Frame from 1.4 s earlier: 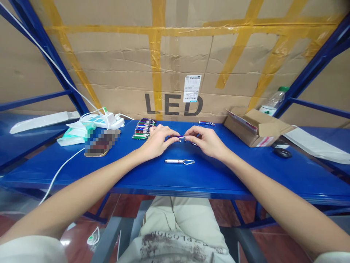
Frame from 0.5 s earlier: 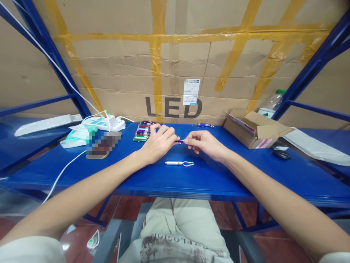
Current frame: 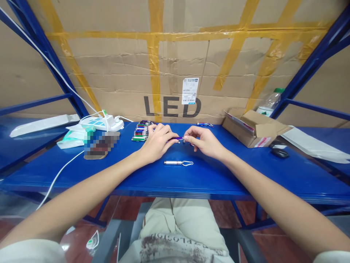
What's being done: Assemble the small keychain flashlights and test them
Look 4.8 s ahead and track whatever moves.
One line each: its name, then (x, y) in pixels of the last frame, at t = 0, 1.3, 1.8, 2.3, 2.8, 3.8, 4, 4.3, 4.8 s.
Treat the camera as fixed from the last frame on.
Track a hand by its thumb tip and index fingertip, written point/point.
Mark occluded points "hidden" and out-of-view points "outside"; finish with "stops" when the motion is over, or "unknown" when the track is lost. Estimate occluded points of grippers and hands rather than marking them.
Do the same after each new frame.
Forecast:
purple carabiner clip: hidden (194, 145) (192, 146) (191, 140) (187, 138) (183, 137) (183, 138) stops
right hand: (182, 138)/(185, 139) (194, 137)/(193, 138) (194, 147)/(195, 149) (193, 141)/(194, 141) (189, 140)/(189, 141) (184, 142)/(178, 139) (186, 139)/(179, 137) (184, 141)/(178, 137) (184, 141)/(182, 137)

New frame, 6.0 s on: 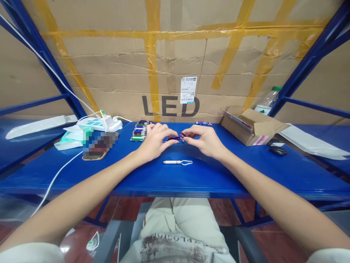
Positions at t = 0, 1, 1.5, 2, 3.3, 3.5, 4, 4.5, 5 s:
purple keychain flashlight: (177, 139) (173, 147) (175, 157) (172, 157) stops
purple carabiner clip: (183, 136) (182, 147) (185, 157) stops
left hand: (178, 139)/(177, 137) (176, 148)/(175, 148) (176, 159)/(172, 157) (174, 146)/(173, 148) (171, 141)/(168, 138) stops
right hand: (183, 138)/(181, 137) (184, 150)/(179, 147) (185, 159)/(182, 157) (183, 149)/(182, 152) (182, 148)/(177, 147) (183, 149)/(179, 147) (183, 144)/(177, 139) (183, 145)/(178, 143) (184, 147)/(180, 143)

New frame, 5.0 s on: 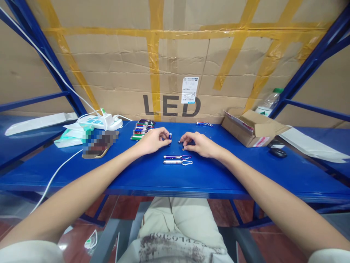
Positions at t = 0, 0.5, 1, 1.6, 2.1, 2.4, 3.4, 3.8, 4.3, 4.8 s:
blue keychain flashlight body: (169, 136) (169, 135) (169, 136) (170, 136) (170, 136) (170, 136) (177, 142) (177, 142) (177, 143) (176, 138)
small button battery: (183, 149) (183, 149) (183, 149) (183, 149) (183, 149) (184, 150) (182, 141) (180, 141) hidden hidden
left hand: (172, 142)/(169, 138) (172, 142)/(169, 138) (172, 142)/(169, 139) (173, 142)/(169, 139) (172, 142)/(169, 139) (172, 142)/(169, 139) (178, 147)/(178, 144) (179, 148)/(179, 145) (179, 148)/(179, 144) (175, 142)/(177, 139)
right hand: (184, 147)/(180, 143) (186, 149)/(180, 143) (184, 144)/(177, 142) (186, 145)/(182, 143) (187, 145)/(184, 144) (184, 150)/(178, 144) (182, 142)/(179, 127) (181, 141)/(179, 127) (180, 142)/(178, 128) (188, 148)/(181, 142)

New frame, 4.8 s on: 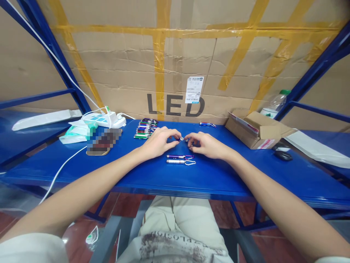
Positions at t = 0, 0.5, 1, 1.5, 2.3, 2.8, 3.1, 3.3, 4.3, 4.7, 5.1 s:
right hand: (192, 148)/(184, 142) (191, 149)/(184, 143) (187, 140)/(183, 129) (185, 142)/(181, 133) (193, 146)/(187, 142) (190, 143)/(185, 136) (186, 142)/(182, 134) (186, 142)/(182, 134) (190, 142)/(188, 144) (190, 143)/(189, 145) (187, 137)/(188, 138)

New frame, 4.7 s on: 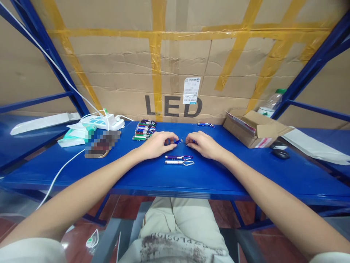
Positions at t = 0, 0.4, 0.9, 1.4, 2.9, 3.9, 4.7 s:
blue flashlight end cap: hidden (184, 139) (183, 140) (184, 140) (182, 141) (182, 142) (177, 135)
left hand: (177, 145)/(179, 142) (177, 145)/(179, 142) (178, 144)/(180, 143) (178, 143)/(178, 143) (178, 142)/(178, 140) (178, 143)/(176, 141) (175, 138)/(174, 136)
right hand: (188, 144)/(187, 146) (185, 138)/(186, 138) (184, 139)/(185, 139) (185, 140)/(187, 142) (183, 141)/(184, 141) (180, 143)/(184, 145) (190, 134)/(189, 137)

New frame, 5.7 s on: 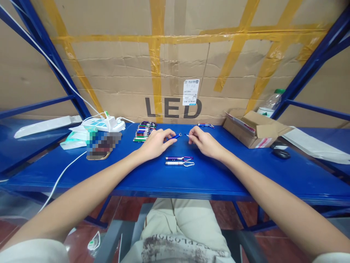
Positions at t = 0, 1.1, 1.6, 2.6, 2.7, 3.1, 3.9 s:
left hand: (176, 140)/(176, 137) (179, 141)/(178, 139) (179, 141)/(179, 140) stops
right hand: (190, 136)/(190, 138) (183, 146)/(183, 142) (183, 147)/(180, 145) (186, 139)/(182, 138) (185, 139)/(181, 139) (185, 137)/(182, 137) (185, 137)/(182, 135)

